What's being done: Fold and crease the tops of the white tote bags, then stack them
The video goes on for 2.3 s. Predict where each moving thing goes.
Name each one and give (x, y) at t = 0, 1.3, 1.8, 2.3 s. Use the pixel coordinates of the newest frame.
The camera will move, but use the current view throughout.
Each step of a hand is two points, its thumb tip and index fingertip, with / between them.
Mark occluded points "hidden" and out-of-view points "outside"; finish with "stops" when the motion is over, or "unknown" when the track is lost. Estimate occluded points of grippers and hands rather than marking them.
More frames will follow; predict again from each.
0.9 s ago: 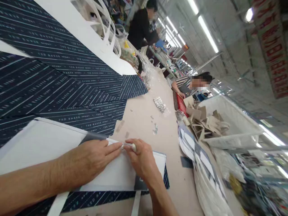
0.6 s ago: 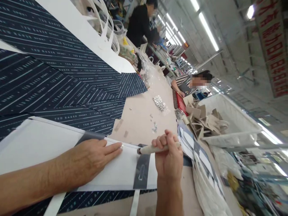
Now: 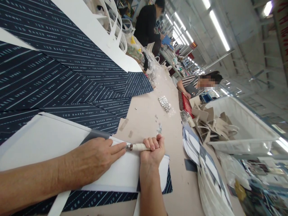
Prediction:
white-handled metal pressing tool: (143, 147) (134, 139) (119, 132) (148, 140)
right hand: (164, 134)/(159, 137) (129, 118)/(119, 127) (111, 113)/(108, 127) (146, 120)/(139, 128)

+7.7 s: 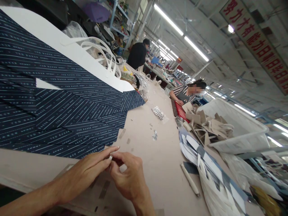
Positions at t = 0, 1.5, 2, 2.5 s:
white and navy tote bag panel: (76, 108) hidden (78, 145) (101, 187)
small silver snap fastener: (111, 157) hidden (177, 150) (127, 180)

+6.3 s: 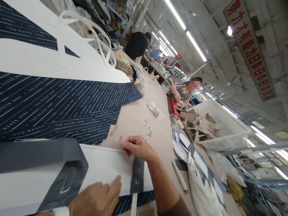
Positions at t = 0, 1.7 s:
right hand: (119, 144)/(123, 148) (167, 152)/(166, 149)

